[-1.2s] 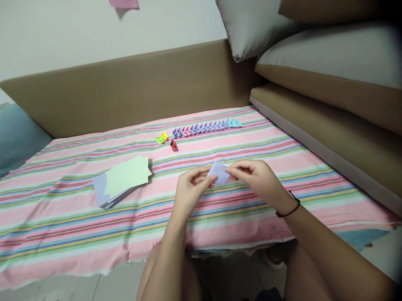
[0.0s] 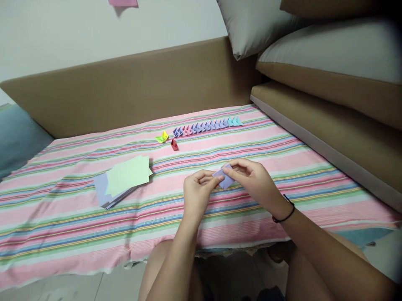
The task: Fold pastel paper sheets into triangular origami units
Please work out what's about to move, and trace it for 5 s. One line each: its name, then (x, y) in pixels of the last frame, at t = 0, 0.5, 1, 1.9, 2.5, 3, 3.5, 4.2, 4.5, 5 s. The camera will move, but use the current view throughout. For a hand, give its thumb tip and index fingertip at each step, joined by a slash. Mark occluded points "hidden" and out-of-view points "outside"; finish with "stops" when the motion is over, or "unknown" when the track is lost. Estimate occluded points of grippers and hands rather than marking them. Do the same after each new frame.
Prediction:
folded lavender origami paper: (224, 177) (226, 180) (226, 180) (223, 188) (221, 182) (218, 180) (220, 180) (221, 175) (219, 178) (214, 188)
left hand: (226, 175)/(221, 177) (222, 172)/(220, 181) (230, 181)/(222, 185) (218, 177)/(220, 177) (217, 171)/(215, 176) (222, 175)/(218, 176) (220, 176)/(219, 178) (225, 182)/(219, 179) (224, 180)/(218, 172) (220, 177)/(218, 178)
right hand: (225, 171)/(222, 170) (225, 167)/(223, 172) (226, 168)/(223, 172) (221, 184)/(223, 186) (219, 192)/(220, 186) (215, 193)/(219, 185) (217, 192)/(222, 185) (218, 187)/(221, 183) (215, 190)/(224, 189) (216, 185)/(220, 192)

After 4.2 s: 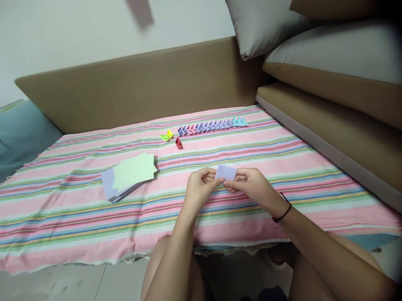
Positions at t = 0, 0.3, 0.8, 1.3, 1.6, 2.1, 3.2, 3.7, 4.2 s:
folded lavender origami paper: (225, 173) (223, 177) (218, 185) (222, 192) (221, 184) (215, 182) (222, 175) (225, 174) (226, 177)
left hand: (229, 180)/(223, 177) (229, 178)/(222, 170) (225, 175)/(222, 176) (226, 178)/(225, 180) (222, 172)/(219, 170) (209, 176)/(211, 175) (219, 172)/(215, 167) (221, 172)/(218, 171) (219, 174)/(219, 172)
right hand: (223, 184)/(225, 182) (220, 187)/(228, 187) (220, 183)/(224, 190) (222, 182)/(233, 194) (224, 178)/(227, 187) (216, 181)/(217, 184) (223, 171)/(227, 171) (228, 170)/(225, 167) (226, 171)/(222, 174)

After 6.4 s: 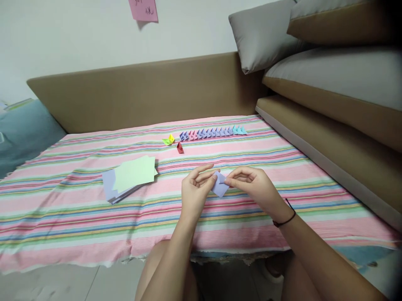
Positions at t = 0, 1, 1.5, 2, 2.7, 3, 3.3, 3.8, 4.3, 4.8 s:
left hand: (219, 175)/(213, 166) (221, 174)/(213, 169) (219, 174)/(210, 169) (220, 174)/(211, 169) (220, 175)/(211, 166) (224, 179)/(214, 169) (223, 181)/(213, 170) (221, 185)/(212, 168) (223, 185)/(212, 169) (221, 182)/(216, 176)
right hand: (226, 182)/(228, 181) (221, 185)/(223, 183) (222, 180)/(219, 185) (221, 183)/(219, 183) (225, 178)/(227, 182) (226, 177)/(226, 181) (223, 180)/(224, 183) (225, 182)/(222, 185) (225, 183)/(220, 187) (225, 181)/(223, 179)

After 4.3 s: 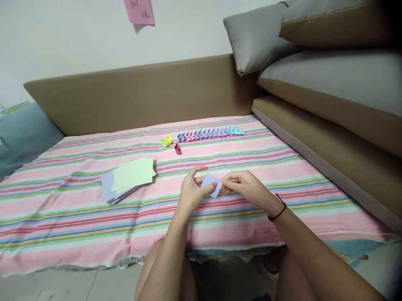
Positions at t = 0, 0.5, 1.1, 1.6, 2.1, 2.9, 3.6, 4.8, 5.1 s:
folded lavender origami paper: (212, 186) (213, 182) (218, 175) (216, 174) (217, 173) (217, 178) (218, 181) stops
left hand: (219, 184)/(209, 169) (217, 181)/(212, 176) (213, 178)/(210, 168) (212, 175)/(207, 166) (213, 175)/(212, 175) (216, 175)/(212, 169) (219, 177)/(214, 172) (219, 176)/(216, 170) (217, 175)/(215, 169)
right hand: (221, 182)/(216, 186) (221, 180)/(219, 178) (228, 173)/(225, 172) (224, 174)/(223, 171) (225, 173)/(225, 170) (220, 175)/(221, 175) (223, 175)/(221, 172) (221, 177)/(224, 177) (221, 178)/(224, 171)

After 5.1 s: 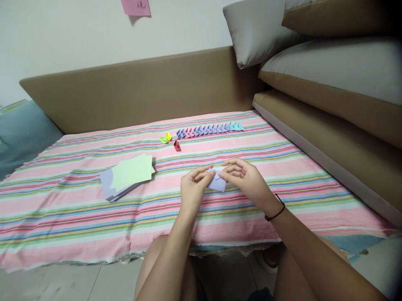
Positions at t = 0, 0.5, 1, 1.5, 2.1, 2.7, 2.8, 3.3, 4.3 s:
folded lavender origami paper: (217, 180) (218, 179) (219, 180) (217, 181) (224, 169) (218, 172) (216, 170) (218, 172) (221, 169)
left hand: (216, 171)/(214, 166) (215, 172)/(214, 166) (217, 173)/(215, 168) (215, 172)/(213, 168) (219, 175)/(213, 173) (214, 171)/(212, 176) (212, 169)/(210, 172) (213, 173)/(212, 169) (217, 176)/(218, 174)
right hand: (219, 175)/(223, 167) (217, 177)/(220, 170) (219, 178)/(220, 169) (222, 171)/(220, 165) (223, 170)/(225, 165) (224, 171)/(222, 159) (225, 174)/(219, 160) (227, 171)/(222, 168) (224, 170)/(223, 169)

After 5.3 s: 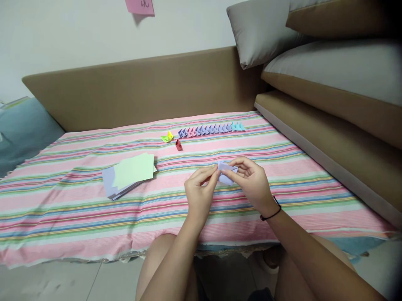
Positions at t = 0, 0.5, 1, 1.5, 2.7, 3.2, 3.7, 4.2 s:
folded lavender origami paper: (227, 174) (225, 174) (226, 177) (222, 177) (216, 176) (216, 178) (217, 178) (222, 182)
left hand: (219, 172)/(221, 167) (219, 172)/(219, 166) (221, 172)/(219, 165) (217, 170)/(217, 166) (211, 172)/(213, 171) (212, 170)/(214, 167) (215, 170)/(214, 167) (219, 173)/(220, 171)
right hand: (224, 171)/(230, 167) (226, 169)/(229, 168) (226, 169)/(229, 168) (223, 173)/(224, 166) (227, 177)/(223, 176) (222, 178)/(220, 177) (220, 177)/(220, 178) (218, 180)/(218, 186)

